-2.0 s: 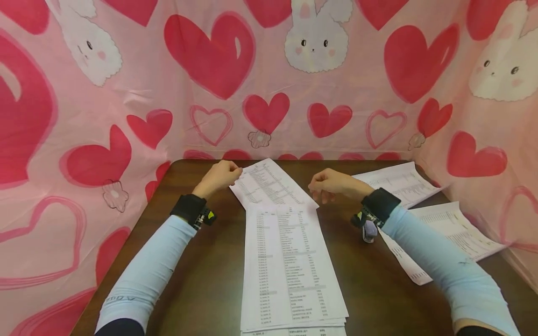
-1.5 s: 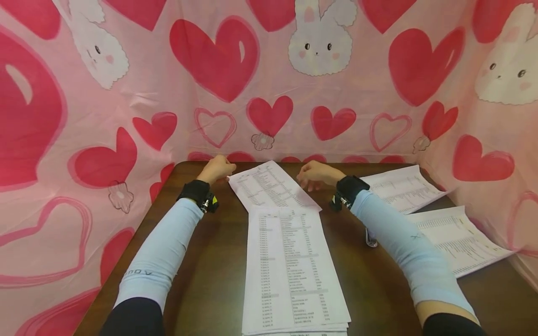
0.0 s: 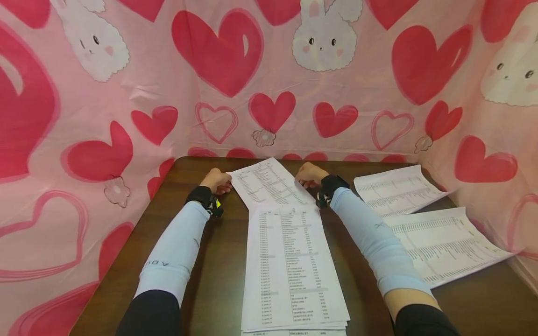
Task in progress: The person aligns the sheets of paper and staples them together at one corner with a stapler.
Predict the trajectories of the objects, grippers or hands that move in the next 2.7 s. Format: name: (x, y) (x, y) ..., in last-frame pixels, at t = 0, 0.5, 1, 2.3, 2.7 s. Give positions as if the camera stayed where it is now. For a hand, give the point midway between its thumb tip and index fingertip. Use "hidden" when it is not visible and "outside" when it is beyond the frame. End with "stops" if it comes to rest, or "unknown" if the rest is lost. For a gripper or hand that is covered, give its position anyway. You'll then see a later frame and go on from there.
white printed sheet of paper: (272, 185) (272, 182) (274, 182) (271, 154) (270, 146)
left hand: (225, 181) (231, 186) (234, 182) (233, 144) (231, 135)
right hand: (293, 181) (293, 180) (293, 176) (300, 153) (300, 145)

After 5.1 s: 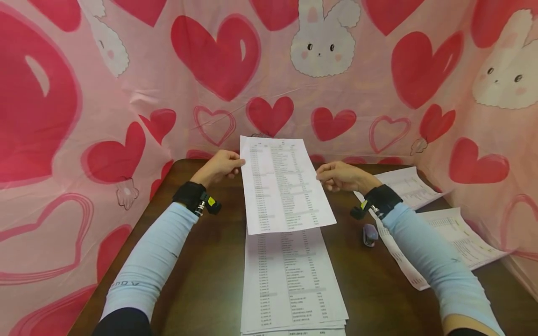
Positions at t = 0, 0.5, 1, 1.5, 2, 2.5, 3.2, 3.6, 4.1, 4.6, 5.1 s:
white printed sheet of paper: (283, 183) (285, 196) (289, 208) (289, 225) (288, 241) (288, 250) (290, 257) (289, 260) stops
left hand: (240, 162) (244, 173) (246, 182) (246, 199) (246, 211) (247, 221) (247, 230) (248, 231) (246, 225) (258, 218) (277, 204)
right hand: (314, 178) (309, 174) (313, 184) (312, 204) (313, 218) (313, 228) (313, 234) (312, 236) (319, 231) (323, 216) (347, 202)

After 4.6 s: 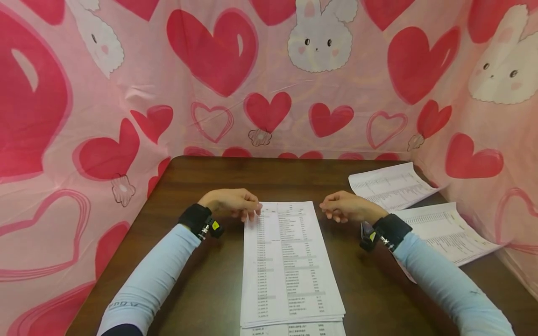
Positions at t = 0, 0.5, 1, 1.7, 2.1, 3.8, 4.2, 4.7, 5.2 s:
printed sheet with handwritten marks: (393, 186) (393, 186) (393, 186) (393, 186) (393, 186) (383, 180) (375, 186) (365, 192) (364, 193)
left hand: (256, 214) (274, 200) (303, 190) (333, 192) (331, 188) (338, 188) (337, 190) (340, 187) (330, 183)
right hand: (321, 211) (345, 197) (374, 191) (400, 197) (415, 200) (415, 192) (409, 193) (397, 194) (391, 191)

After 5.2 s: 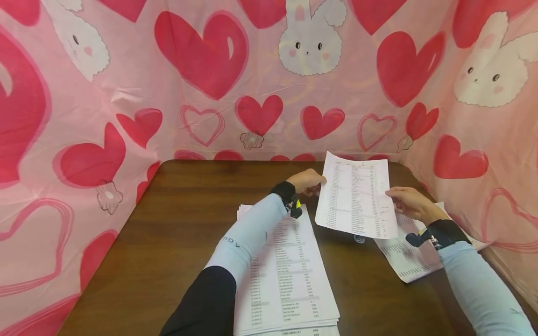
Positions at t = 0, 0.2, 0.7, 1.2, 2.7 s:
printed sheet with handwritten marks: (356, 196) (353, 194) (339, 188) (319, 192) hidden
left hand: (323, 185) (318, 183) (302, 178) (277, 182) unknown
right hand: (383, 192) (379, 191) (365, 182) (346, 182) unknown

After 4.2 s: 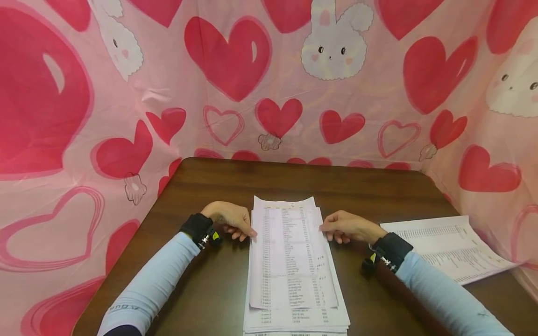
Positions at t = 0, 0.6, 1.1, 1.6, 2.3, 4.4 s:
curled printed sheet of paper: (444, 249) (444, 249) (444, 249) (444, 249) (444, 249) (426, 234)
left hand: (244, 240) (253, 222) (279, 206) (316, 204) (363, 204) (379, 226)
right hand: (319, 234) (325, 227) (346, 215) (389, 203) (446, 207) unknown

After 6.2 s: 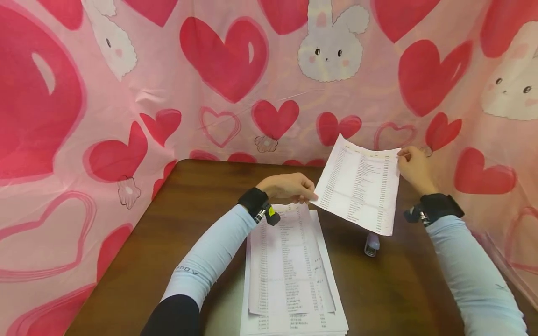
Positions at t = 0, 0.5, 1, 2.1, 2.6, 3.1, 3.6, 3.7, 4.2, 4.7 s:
curled printed sheet of paper: (360, 186) (328, 182) (302, 194) (281, 204) (281, 215) stops
left hand: (311, 203) (281, 203) (259, 220) (240, 244) (241, 250) (241, 249) (242, 210) (243, 210) (248, 213) (250, 213)
right hand: (401, 155) (365, 149) (332, 154) (305, 161) (301, 173) (298, 178) (307, 181) (309, 186) (309, 202) (306, 204)

